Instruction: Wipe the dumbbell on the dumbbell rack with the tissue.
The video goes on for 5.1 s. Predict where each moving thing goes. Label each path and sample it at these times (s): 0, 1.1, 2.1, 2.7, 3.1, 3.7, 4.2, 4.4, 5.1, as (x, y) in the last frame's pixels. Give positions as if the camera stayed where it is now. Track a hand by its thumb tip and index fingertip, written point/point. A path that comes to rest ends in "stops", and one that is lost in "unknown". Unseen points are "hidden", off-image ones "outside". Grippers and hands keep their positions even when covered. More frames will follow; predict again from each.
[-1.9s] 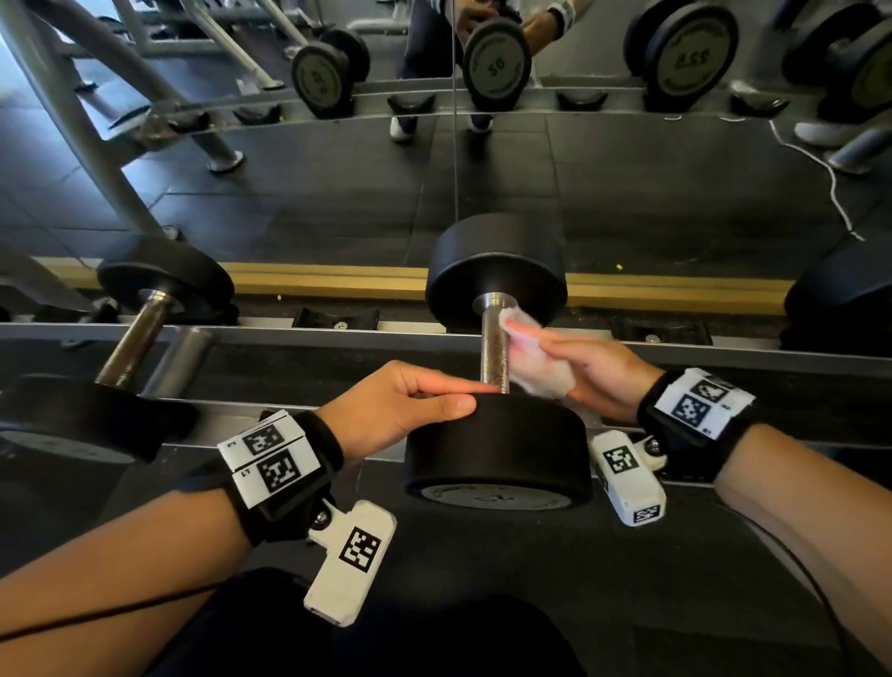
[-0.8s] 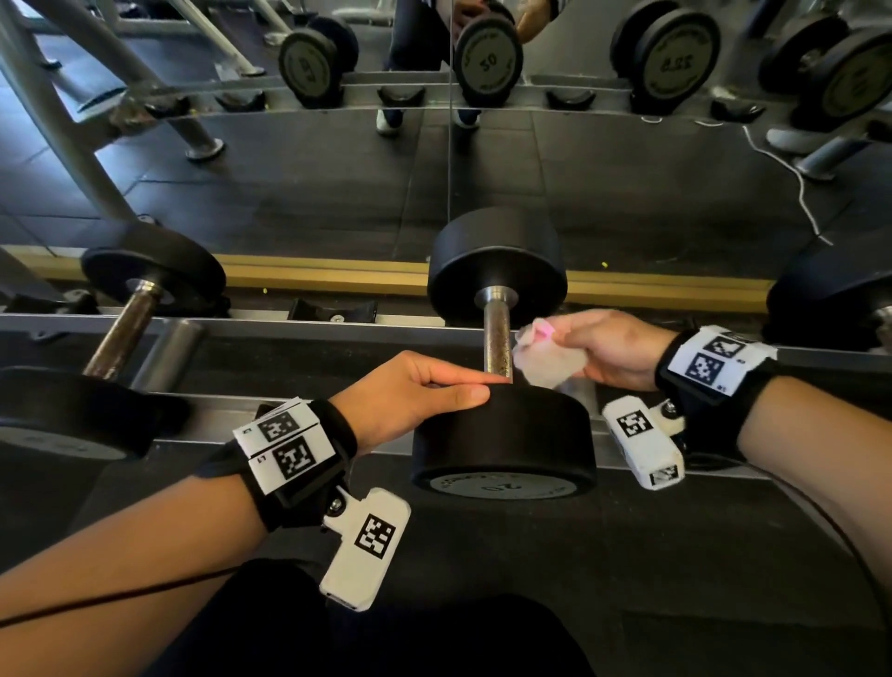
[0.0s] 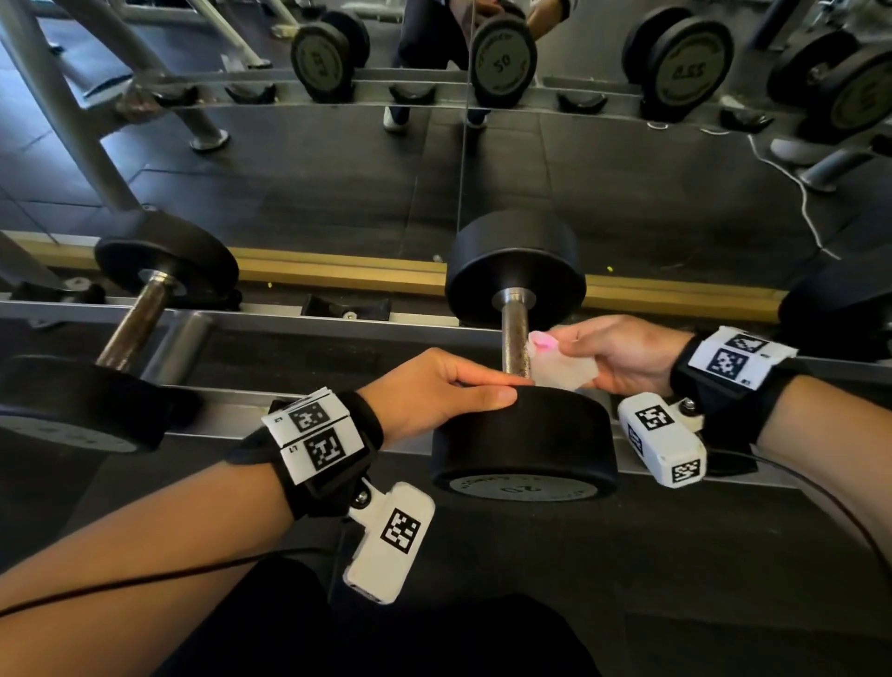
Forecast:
pink-and-white tissue: (559, 364) hidden hidden hidden hidden outside outside outside outside

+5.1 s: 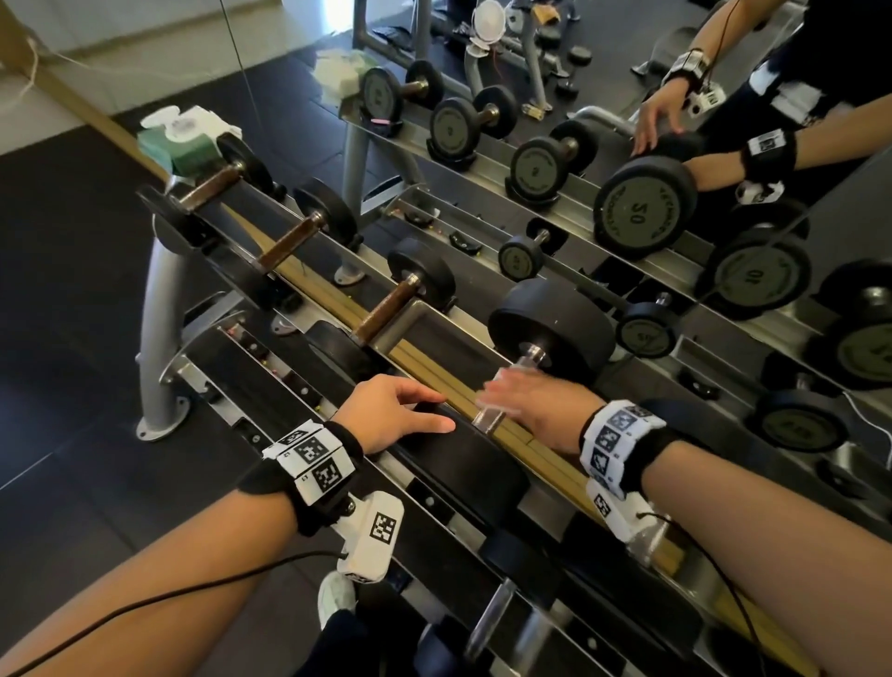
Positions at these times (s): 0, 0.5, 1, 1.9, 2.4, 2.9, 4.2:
pink-and-white tissue: (496, 392) (496, 398) (497, 392) (504, 377) (498, 419) (534, 399) (519, 433)
left hand: (449, 423)/(447, 400) (449, 423)/(445, 400) (449, 423)/(445, 398) (450, 422)/(448, 402) (449, 425)/(448, 403) (457, 425)/(463, 395) (480, 455)/(464, 410)
right hand: (533, 422)/(476, 393) (512, 406)/(482, 392) (524, 413)/(482, 389) (556, 430)/(539, 420) (506, 436)/(481, 429) (544, 385)/(526, 376) (514, 417)/(501, 407)

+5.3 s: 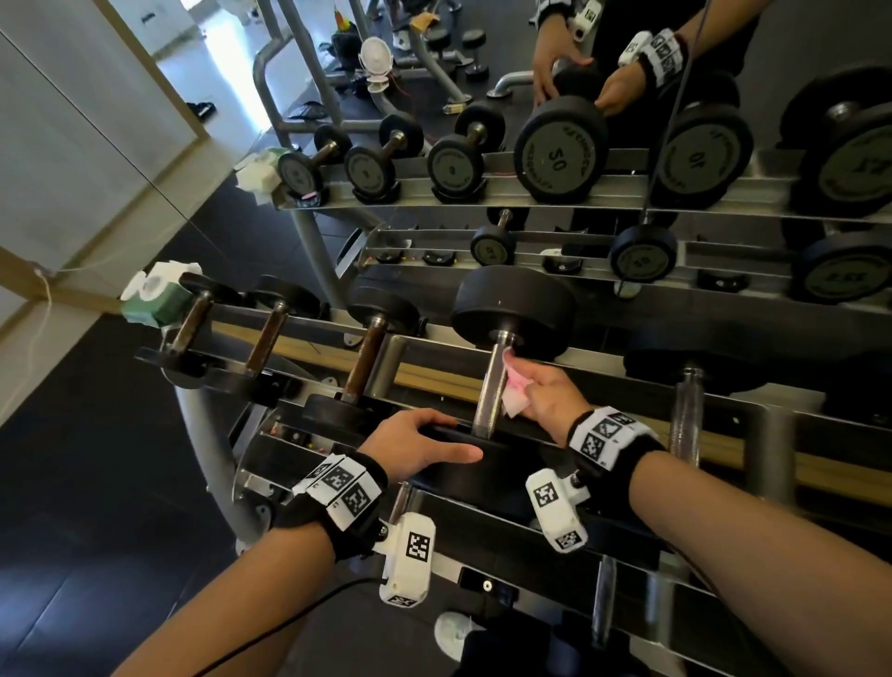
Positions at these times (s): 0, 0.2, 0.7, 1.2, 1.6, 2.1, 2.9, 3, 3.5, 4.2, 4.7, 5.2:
pink-and-white tissue: (514, 389) (511, 424) (511, 395) (534, 402) (514, 416) (507, 407) (521, 379) (513, 374) stops
right hand: (508, 378)/(493, 362) (505, 416)/(481, 406) (508, 380)/(491, 368) (535, 395)/(524, 381) (527, 423)/(505, 396) (520, 418)/(497, 393) (525, 382)/(510, 359) (520, 381)/(507, 358) (525, 383)/(514, 352) (519, 378)/(504, 358) (517, 381)/(499, 356) (522, 387)/(510, 358)

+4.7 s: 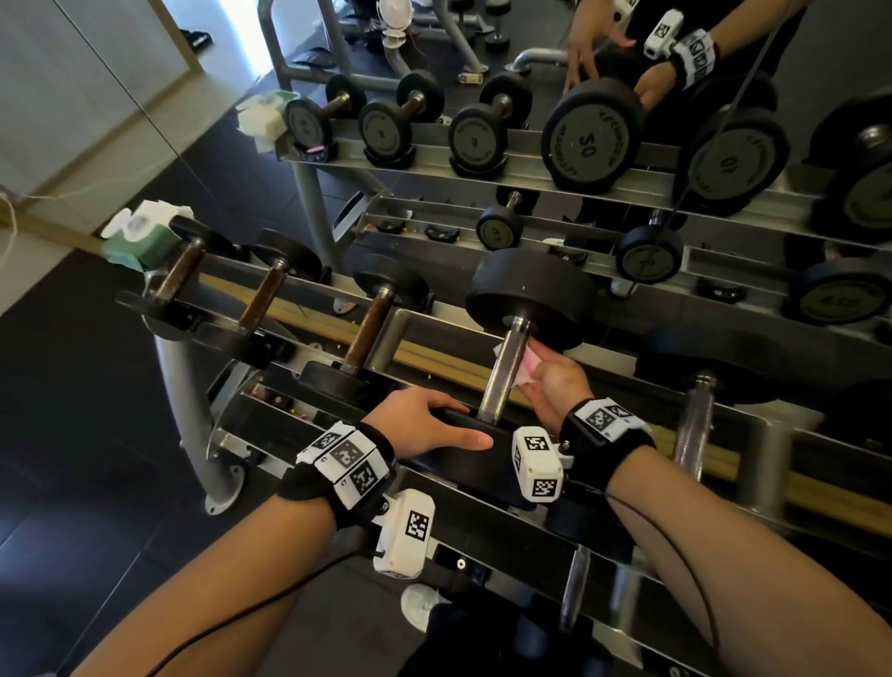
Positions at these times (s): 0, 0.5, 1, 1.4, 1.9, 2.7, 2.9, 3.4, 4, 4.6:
pink-and-white tissue: (524, 364) (526, 364) (537, 399) (520, 408) (530, 393) (466, 361) (442, 353) (473, 371) (486, 350) (483, 373)
left hand: (487, 439)/(473, 408) (486, 439)/(473, 411) (484, 440)/(474, 415) (489, 440)/(476, 418) (497, 386)/(489, 352) (447, 346)/(467, 343) (435, 341)/(457, 337) (478, 362)/(499, 362) (487, 348)/(507, 345) (479, 367)/(502, 365)
right hand: (529, 371)/(513, 343) (533, 378)/(523, 346) (545, 398)/(523, 381) (534, 431)/(502, 394) (546, 398)/(532, 370) (485, 369)/(495, 363) (498, 393)/(506, 380) (514, 433)/(502, 424) stops

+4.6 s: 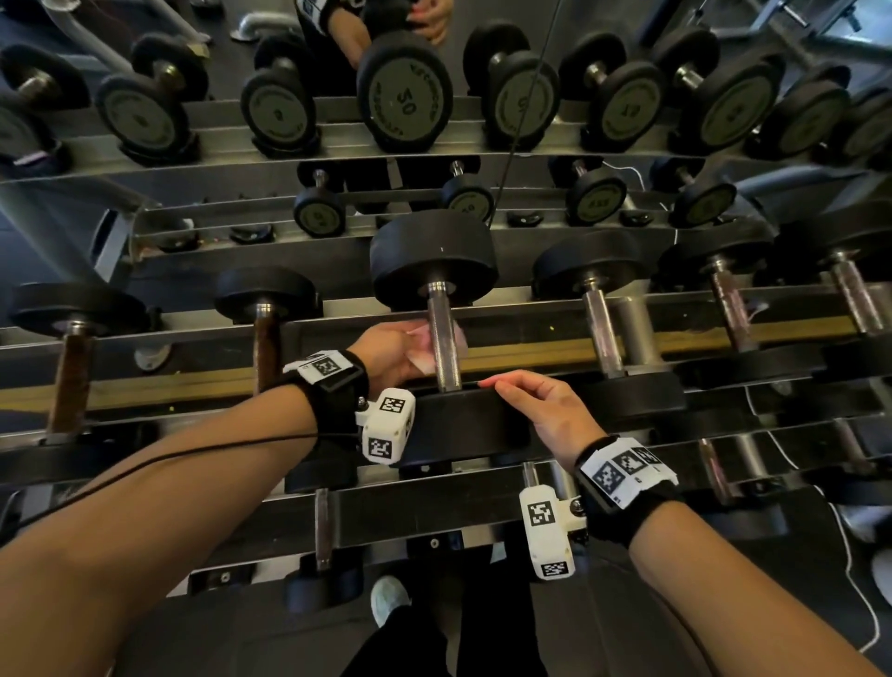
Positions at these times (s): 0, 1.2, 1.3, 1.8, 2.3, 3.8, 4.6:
pink-and-white tissue: (426, 348) (403, 358) (421, 367) (402, 326) (419, 361) (595, 305) (595, 322)
left hand: (422, 343)/(440, 333) (397, 351)/(419, 343) (420, 359)/(439, 350) (406, 311)/(416, 303) (418, 353)/(443, 341) (605, 311)/(611, 312) (604, 330)/(606, 329)
right hand: (501, 386)/(483, 387) (499, 385)/(483, 387) (499, 386)/(483, 387) (501, 385)/(486, 386) (501, 385)/(486, 383) (668, 384)/(659, 369) (670, 383)/(661, 371)

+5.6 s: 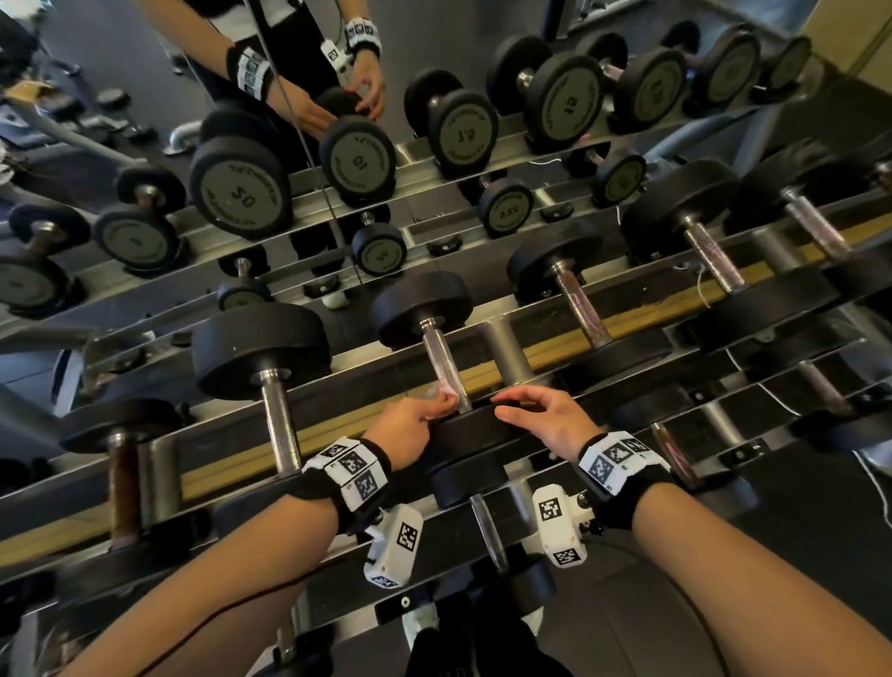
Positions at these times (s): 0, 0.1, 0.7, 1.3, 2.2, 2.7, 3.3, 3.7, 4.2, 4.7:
pink-and-white tissue: (445, 395) (448, 407) (430, 355) (449, 405) (416, 390) (430, 377) (435, 390) (416, 387) (424, 394) (421, 380)
left hand: (444, 411)/(461, 403) (447, 410)/(462, 412) (435, 389)/(451, 359) (439, 400)/(453, 374) (405, 381)/(405, 357) (433, 371)/(431, 356) (437, 378)/(448, 370) (416, 375)/(422, 365) (419, 387)/(418, 371) (416, 379)/(416, 363)

